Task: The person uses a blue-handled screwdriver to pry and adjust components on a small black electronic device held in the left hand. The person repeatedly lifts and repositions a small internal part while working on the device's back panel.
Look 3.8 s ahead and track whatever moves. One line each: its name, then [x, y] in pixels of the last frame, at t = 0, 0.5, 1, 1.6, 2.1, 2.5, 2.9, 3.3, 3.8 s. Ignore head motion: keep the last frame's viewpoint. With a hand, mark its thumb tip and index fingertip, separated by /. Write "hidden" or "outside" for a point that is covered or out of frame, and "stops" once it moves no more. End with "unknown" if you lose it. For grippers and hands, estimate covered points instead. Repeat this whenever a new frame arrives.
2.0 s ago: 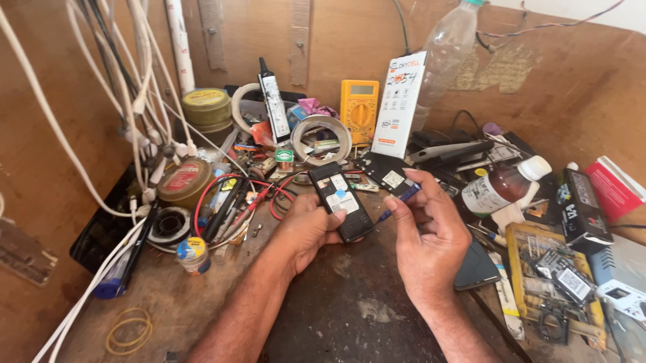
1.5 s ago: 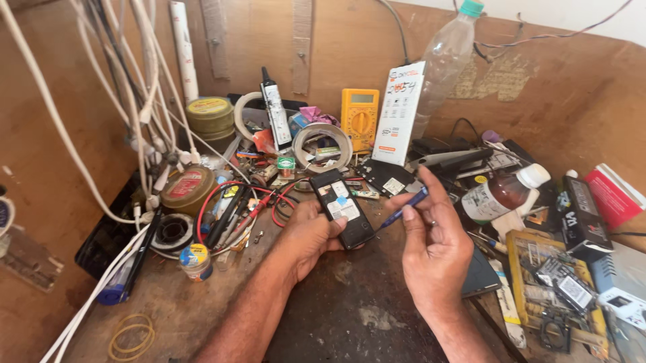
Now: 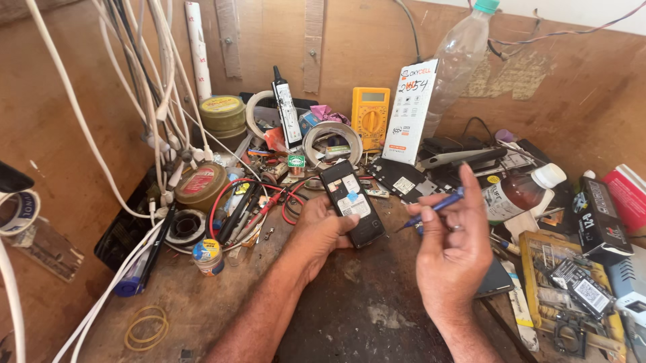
small black phone with open back: [351, 203] [346, 209] [350, 211] [334, 190] [326, 193] [346, 212] [352, 219] stops
blue-handled screwdriver: [433, 209] [446, 212] [440, 214] [446, 210] [380, 221] [399, 207] [509, 213] [537, 225] [531, 231]
left hand: [357, 217]/[359, 202] [357, 219]/[355, 204] [360, 221]/[362, 205] [349, 200]/[341, 185] [336, 192]/[334, 188] [354, 211]/[351, 198] [356, 223]/[354, 201] [351, 224]/[349, 202] [352, 224]/[348, 202]
right hand: [430, 211]/[464, 169] [432, 214]/[461, 175] [428, 214]/[458, 177] [451, 207]/[486, 173] [366, 237]/[397, 200] [396, 224]/[414, 208] [512, 229]/[517, 211] [538, 243]/[539, 232] [533, 246]/[542, 235]

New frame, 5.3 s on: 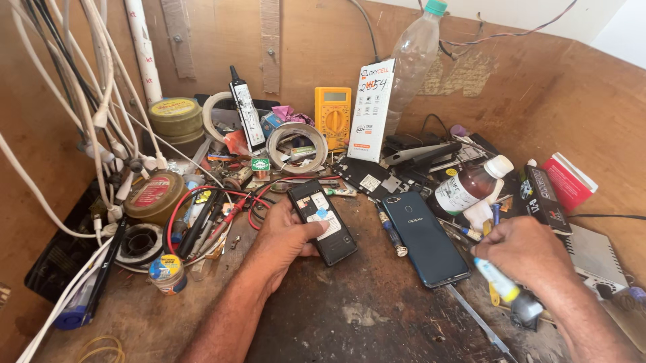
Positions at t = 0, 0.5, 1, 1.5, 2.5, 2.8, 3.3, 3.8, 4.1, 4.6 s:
small black phone with open back: [322, 222] [323, 222] [328, 224] [333, 228] stops
flat white, blue and yellow pry tool: [502, 283] [503, 235] [411, 211] [360, 220] [357, 219] [370, 235] [360, 228] [370, 237] [363, 219] [349, 202]
left hand: [325, 225]/[321, 203] [327, 226]/[324, 208] [329, 226]/[326, 210] [334, 230]/[332, 206] [335, 231]/[332, 208] [334, 230]/[332, 209] [338, 232]/[336, 209] [338, 232]/[336, 210] [328, 216]/[319, 188] [328, 215]/[322, 186]
right hand: [478, 255]/[488, 251] [511, 207]/[510, 206] [412, 217]/[409, 202] [359, 223]/[360, 203] [356, 221]/[355, 209] [356, 220]/[354, 215] [358, 220]/[356, 205] [357, 220]/[356, 216] [361, 215]/[361, 204] [350, 203]/[351, 190]

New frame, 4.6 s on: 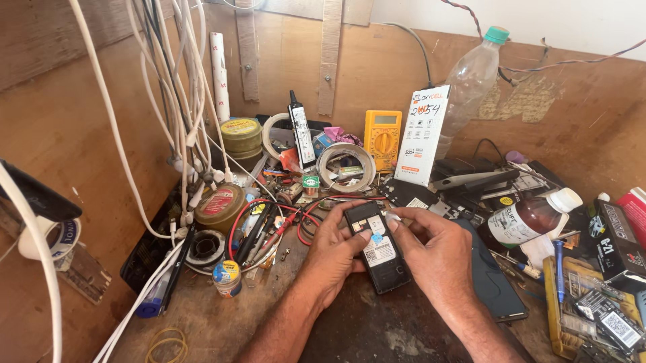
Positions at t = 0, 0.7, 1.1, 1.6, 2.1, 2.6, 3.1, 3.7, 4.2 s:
small black phone with open back: [376, 247] [375, 248] [378, 251] [378, 258] [378, 257] [380, 258] [381, 259] [376, 260] [383, 263]
flat white, blue and yellow pry tool: [396, 224] [400, 232] [400, 225] [409, 246] [406, 246] [399, 226] [395, 222] [397, 231] [399, 238]
left hand: [370, 234]/[366, 205] [374, 234]/[368, 204] [374, 239]/[369, 209] [372, 244]/[369, 217] [370, 244]/[368, 216] [373, 243]/[369, 215] [374, 246]/[372, 216] stops
right hand: [393, 224]/[395, 211] [396, 224]/[396, 214] [395, 226]/[394, 221] [393, 225]/[393, 229] [391, 225]/[393, 228] [394, 224]/[397, 222] [393, 222]/[395, 215] [388, 222]/[392, 221] [388, 220]/[390, 223]

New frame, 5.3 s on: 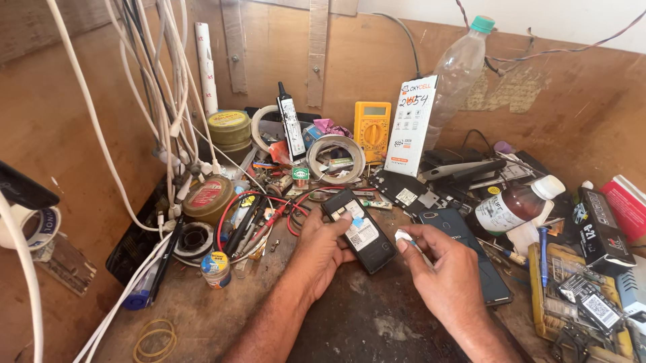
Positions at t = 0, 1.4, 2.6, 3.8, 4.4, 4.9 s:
small black phone with open back: [358, 231] [359, 230] [364, 234] [369, 237] stops
flat white, blue and yellow pry tool: [416, 250] [418, 263] [393, 229] [386, 215] [382, 217] [394, 228]
left hand: [350, 216]/[347, 202] [357, 222]/[352, 203] [365, 227]/[360, 206] [368, 232]/[352, 193] stops
right hand: [403, 243]/[405, 230] [399, 245]/[393, 244] [386, 227]/[386, 218] [384, 216]/[385, 210] [383, 215]/[380, 209] [377, 211]/[378, 212]

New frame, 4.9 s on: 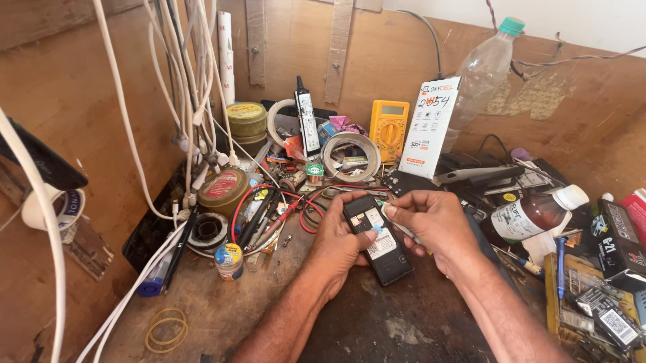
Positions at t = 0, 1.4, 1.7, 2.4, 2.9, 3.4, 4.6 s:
flat white, blue and yellow pry tool: [404, 229] [415, 239] [427, 247] [421, 242] [399, 214] [395, 213] [393, 214]
right hand: [387, 211]/[388, 212] [398, 236]/[397, 218] [408, 221]/[396, 224] [408, 223]/[403, 220] [395, 216]/[396, 213] stops

